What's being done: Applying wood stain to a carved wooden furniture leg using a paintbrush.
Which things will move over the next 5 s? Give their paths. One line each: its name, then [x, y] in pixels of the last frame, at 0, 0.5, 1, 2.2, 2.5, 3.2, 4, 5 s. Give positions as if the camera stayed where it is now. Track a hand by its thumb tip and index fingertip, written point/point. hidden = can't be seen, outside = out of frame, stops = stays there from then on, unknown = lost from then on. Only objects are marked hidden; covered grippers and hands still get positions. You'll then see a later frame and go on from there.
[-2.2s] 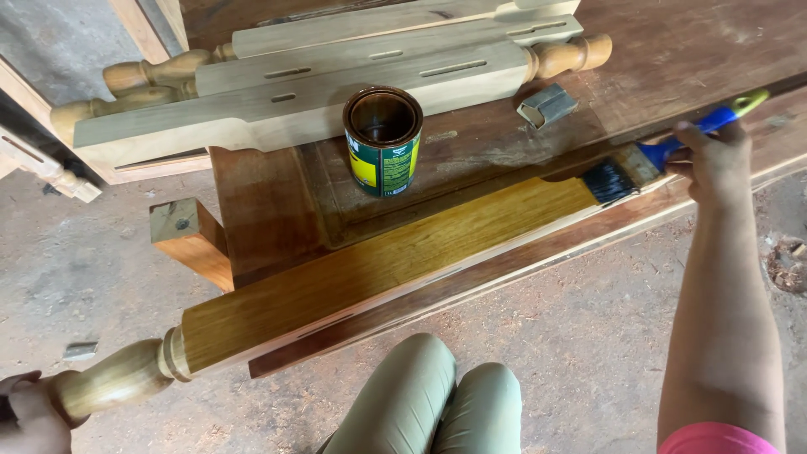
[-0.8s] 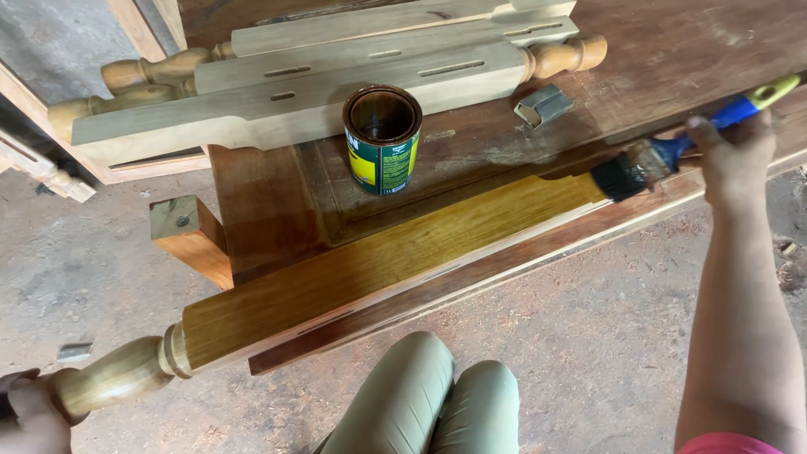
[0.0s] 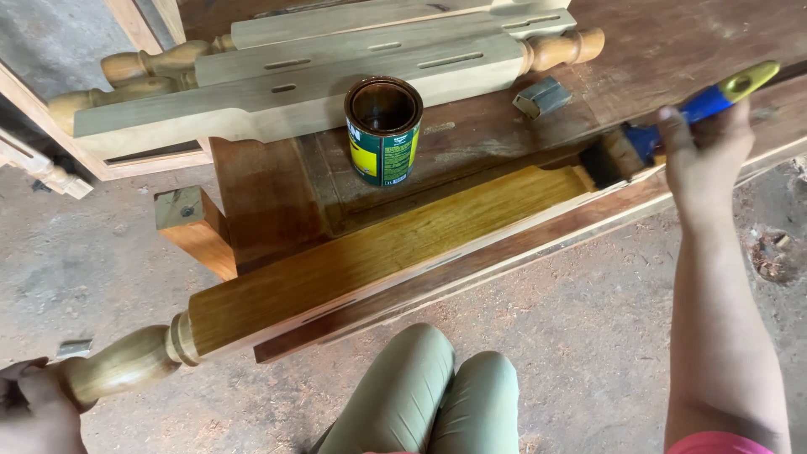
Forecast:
carved wooden furniture leg: [351, 267] [352, 267] [350, 256] [343, 270] [363, 261] [353, 265] [380, 263] [376, 265]
blue and yellow handled paintbrush: [662, 132] [652, 134] [372, 240] [370, 235] [204, 309] [317, 249] [239, 275] [250, 304]
left hand: [32, 383]/[46, 374] [34, 387]/[52, 370] [27, 380]/[47, 367] [48, 398]/[41, 377] [55, 389]/[56, 366] [62, 387]/[55, 371] [70, 378]/[68, 371] [59, 392]/[77, 353]
right hand: [670, 124]/[680, 118] [657, 117]/[675, 106] [374, 218]/[391, 203] [371, 229]/[381, 229] [182, 326]/[200, 306] [313, 228]/[342, 206] [237, 257]/[257, 246] [251, 283]/[270, 275]

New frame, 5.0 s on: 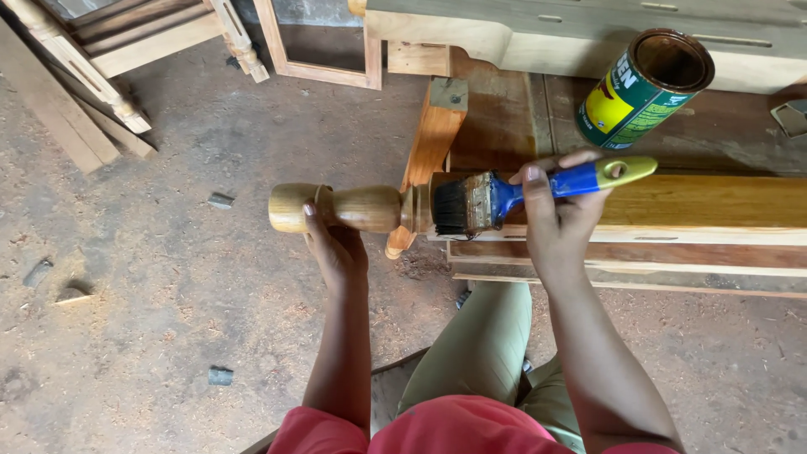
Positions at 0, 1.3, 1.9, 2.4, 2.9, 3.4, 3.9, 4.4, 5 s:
carved wooden furniture leg: [605, 208] [566, 207] [585, 204] [566, 213] stops
blue and yellow handled paintbrush: [523, 190] outside outside outside [695, 217] outside [706, 231] outside outside
left hand: [307, 212]/[309, 191] [330, 200]/[340, 189] [329, 204]/[336, 186] [293, 198]/[309, 189] [313, 201]/[316, 185] stops
right hand: [533, 172]/[563, 168] outside unknown

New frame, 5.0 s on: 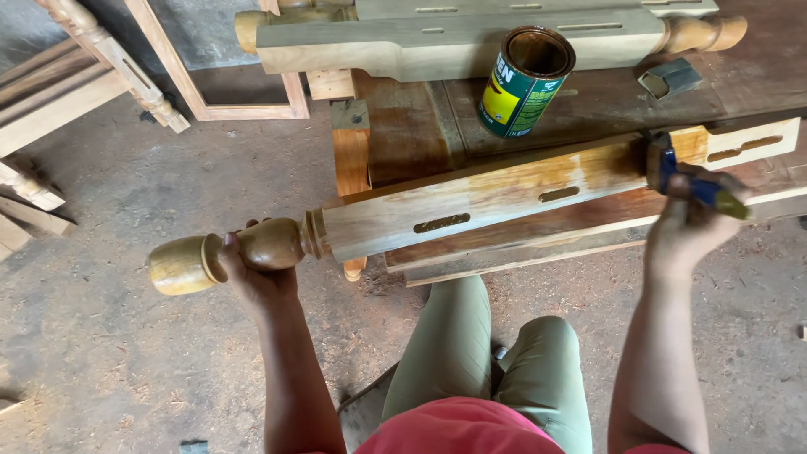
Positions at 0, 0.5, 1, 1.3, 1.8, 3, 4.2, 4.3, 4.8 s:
carved wooden furniture leg: [477, 199] [474, 202] [473, 202] [471, 205] [474, 205] [480, 197] [493, 198] [486, 201] [487, 198]
blue and yellow handled paintbrush: [687, 184] [647, 185] [580, 225] [526, 230] [351, 293] [409, 246] [512, 252] [460, 260] [643, 58]
right hand: [696, 176]/[702, 181] [644, 178]/[657, 184] [572, 224]/[592, 228] [516, 235]/[526, 238] [345, 320]/[360, 317] [411, 242]/[429, 230] [519, 248]/[538, 247] [464, 260]/[483, 257] [654, 73]/[669, 55]

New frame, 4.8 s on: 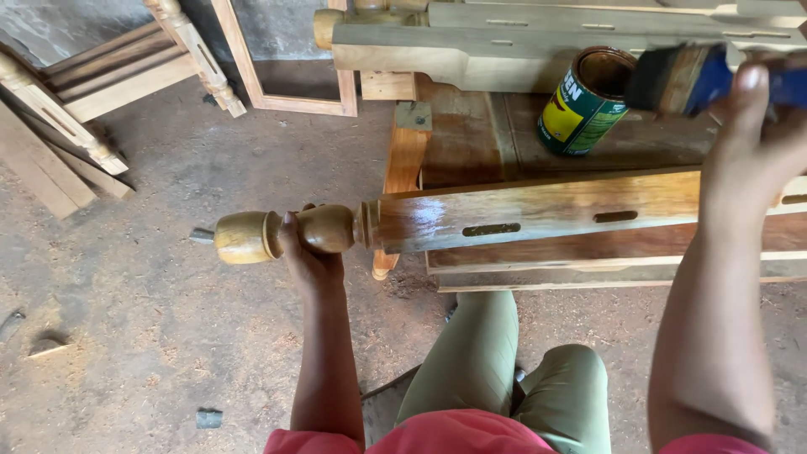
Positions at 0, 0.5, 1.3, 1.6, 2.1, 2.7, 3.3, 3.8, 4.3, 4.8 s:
blue and yellow handled paintbrush: [725, 82] [682, 10] [644, 36] [656, 20] [634, 38] [627, 48] [628, 50] [637, 52] [632, 49] [668, 17]
right hand: [736, 99]/[756, 82] [683, 12]/outside [632, 37]/[651, 31] [652, 19]/[670, 10] [626, 32]/[647, 26] [604, 60]/[629, 47] [608, 64]/[635, 55] [617, 66]/[647, 53] [617, 63]/[644, 47] [680, 5]/outside

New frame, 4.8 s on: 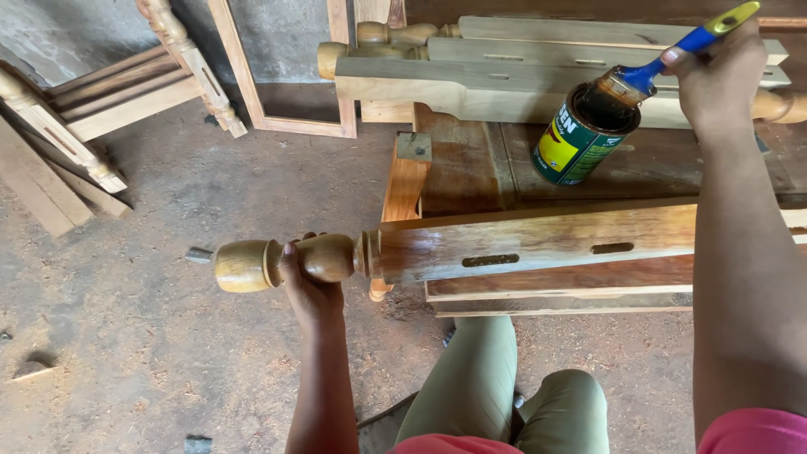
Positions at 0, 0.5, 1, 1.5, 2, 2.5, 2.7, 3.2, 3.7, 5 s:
blue and yellow handled paintbrush: [662, 63] [667, 57] [662, 56] [631, 75] [627, 78] [641, 76] [646, 73] [660, 57] [661, 62] [683, 76]
right hand: [673, 53]/[705, 36] [674, 47]/[709, 33] [667, 48]/[702, 32] [622, 65]/[668, 40] [623, 66]/[661, 30] [628, 67]/[679, 37] [633, 63]/[687, 32] [660, 40]/[698, 28] [666, 50]/[709, 21] [686, 55]/[733, 37]

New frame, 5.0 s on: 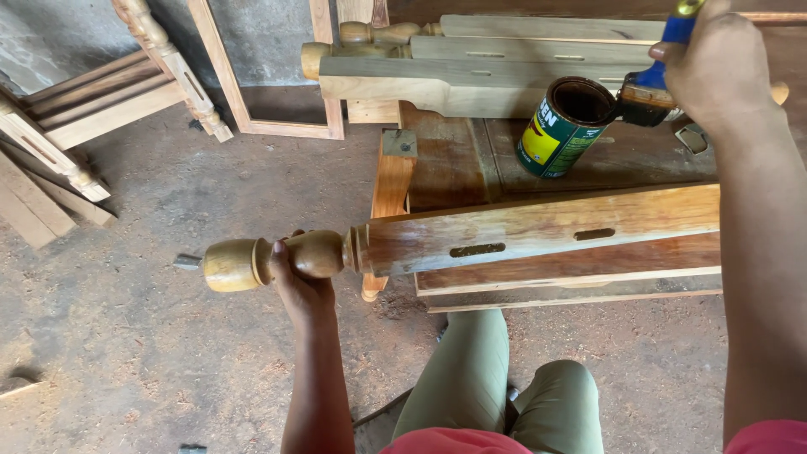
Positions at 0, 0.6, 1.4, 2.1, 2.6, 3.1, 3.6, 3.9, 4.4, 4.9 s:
blue and yellow handled paintbrush: [661, 68] [711, 178] [530, 245] [447, 255] [640, 269] [461, 279] [529, 293] [517, 285] [635, 274] [725, 256]
right hand: [662, 48]/[706, 29] [769, 183]/[749, 184] [570, 244]/[615, 235] [476, 253]/[506, 243] [673, 274]/[730, 278] [489, 279]/[515, 270] [562, 291]/[595, 288] [548, 282]/[581, 276] [682, 279]/[740, 285] [761, 267]/outside

